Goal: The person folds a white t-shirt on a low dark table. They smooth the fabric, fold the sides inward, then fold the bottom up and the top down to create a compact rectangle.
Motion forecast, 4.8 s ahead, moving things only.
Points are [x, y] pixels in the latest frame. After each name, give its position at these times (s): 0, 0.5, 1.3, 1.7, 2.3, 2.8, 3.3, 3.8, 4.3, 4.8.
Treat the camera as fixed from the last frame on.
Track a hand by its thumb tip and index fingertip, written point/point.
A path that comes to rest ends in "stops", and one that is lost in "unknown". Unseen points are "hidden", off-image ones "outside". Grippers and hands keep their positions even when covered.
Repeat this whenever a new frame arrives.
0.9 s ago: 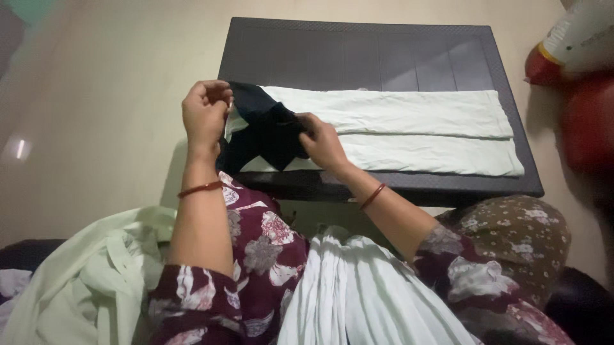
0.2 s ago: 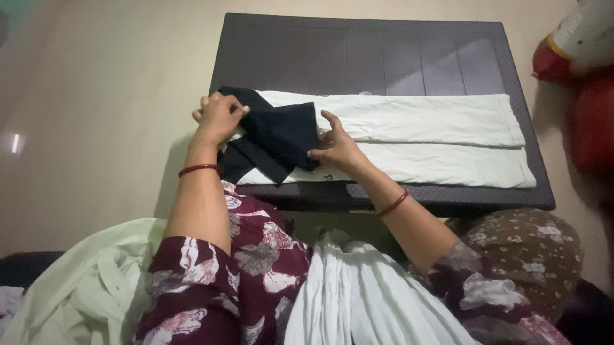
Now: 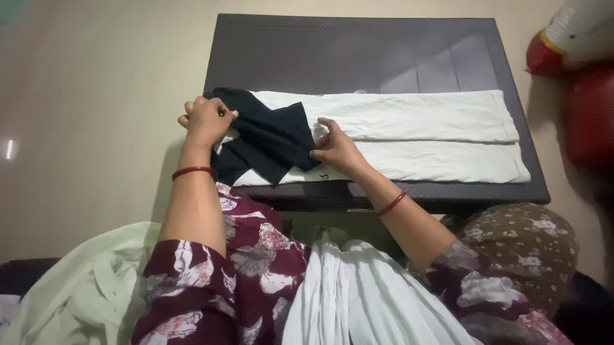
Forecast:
white t-shirt with dark sleeves: [367, 138] [352, 142] stops
left hand: [237, 113]/[228, 116] [332, 140]/[320, 105] [321, 121]/[314, 100] [314, 122]/[300, 96] [278, 108]/[262, 88] [349, 145]/[345, 119] [357, 159]/[354, 130] [359, 162]/[349, 133] [339, 138]/[317, 105] [310, 128]/[279, 106]
right hand: [312, 155]/[319, 120] [344, 130]/[355, 106] [338, 127]/[343, 101] [409, 117]/[419, 105] [458, 114]/[481, 96] [405, 138]/[420, 113] [415, 147]/[432, 121] [461, 142]/[483, 120] [392, 147]/[400, 122] [394, 133]/[402, 108]

